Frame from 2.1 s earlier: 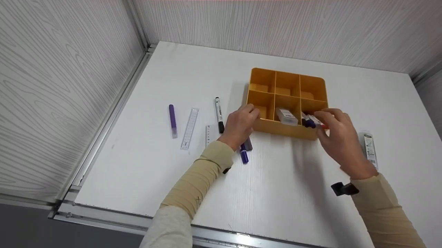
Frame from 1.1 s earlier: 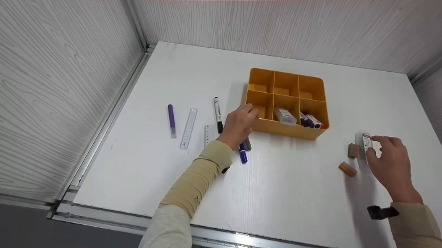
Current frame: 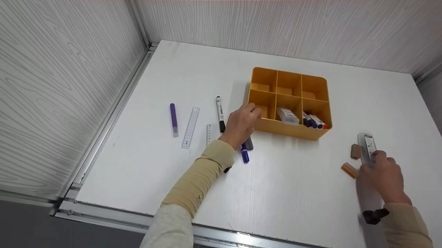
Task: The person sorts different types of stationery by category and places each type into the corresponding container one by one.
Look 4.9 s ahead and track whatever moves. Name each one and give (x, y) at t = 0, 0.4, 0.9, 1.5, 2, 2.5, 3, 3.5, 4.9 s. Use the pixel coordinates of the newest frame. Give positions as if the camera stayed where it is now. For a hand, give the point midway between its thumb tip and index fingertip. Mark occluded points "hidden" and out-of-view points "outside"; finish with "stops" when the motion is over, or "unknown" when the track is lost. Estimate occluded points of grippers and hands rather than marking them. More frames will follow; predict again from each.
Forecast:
clear plastic case with white label: (368, 149) (369, 150) (371, 145) (368, 131) (344, 121) (317, 116) (299, 116) (288, 113) (292, 112)
right hand: (367, 156) (370, 156) (375, 153) (371, 141) (349, 130) (326, 122) (307, 118) (290, 116) (318, 108)

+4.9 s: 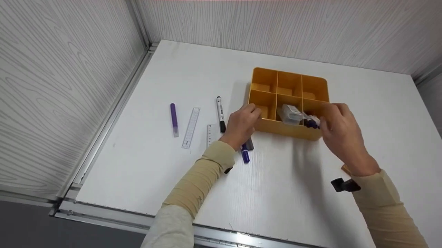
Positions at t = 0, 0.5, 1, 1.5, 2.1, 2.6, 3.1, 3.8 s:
brown eraser: (355, 152) (355, 152) (355, 152) (355, 151) (354, 150) (359, 144) (350, 122) (301, 103)
right hand: (319, 109) (356, 122) (357, 141) (353, 149) (351, 147) (353, 138) (344, 118) (298, 100)

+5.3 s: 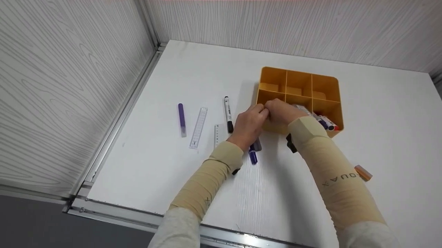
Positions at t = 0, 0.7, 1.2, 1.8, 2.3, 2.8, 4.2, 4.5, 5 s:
orange eraser: (363, 173) (363, 173) (363, 173) (363, 173) (363, 173) (363, 173) (358, 168) (359, 164) (373, 144)

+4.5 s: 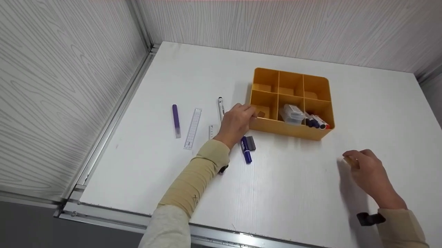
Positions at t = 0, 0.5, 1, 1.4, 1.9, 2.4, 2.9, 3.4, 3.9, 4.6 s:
orange eraser: (350, 161) (362, 142) (350, 117) (316, 103) (280, 102) (262, 106) hidden hidden hidden hidden
right hand: (344, 158) (357, 140) (344, 114) (311, 98) (273, 98) (257, 104) (250, 109) (248, 110) (254, 99) (320, 98)

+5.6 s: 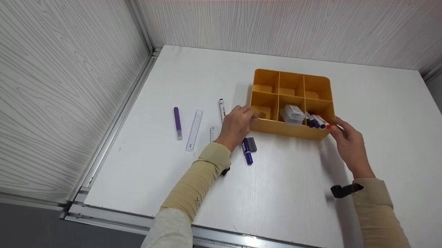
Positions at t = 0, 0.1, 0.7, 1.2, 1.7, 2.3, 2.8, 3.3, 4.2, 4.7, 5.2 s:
dark gray eraser: (252, 145) (252, 145) (252, 145) (252, 145) (252, 145) (252, 145) hidden hidden (270, 126) (273, 110) hidden
left hand: (252, 113) (252, 114) (252, 114) (252, 114) (252, 114) (256, 114) (257, 139) (250, 139) (270, 126) (271, 109) (269, 107)
right hand: (328, 118) (329, 119) (321, 125) (319, 126) (323, 126) stops

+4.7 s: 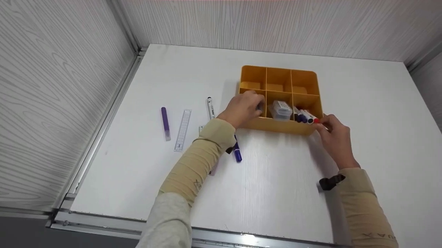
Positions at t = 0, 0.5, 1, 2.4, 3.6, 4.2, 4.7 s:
blue-capped marker: (236, 148) (236, 148) (236, 148) (236, 148) (236, 148) (237, 147) (236, 137)
left hand: (259, 106) (257, 104) (257, 102) (253, 96) (236, 139) (238, 144) (234, 135)

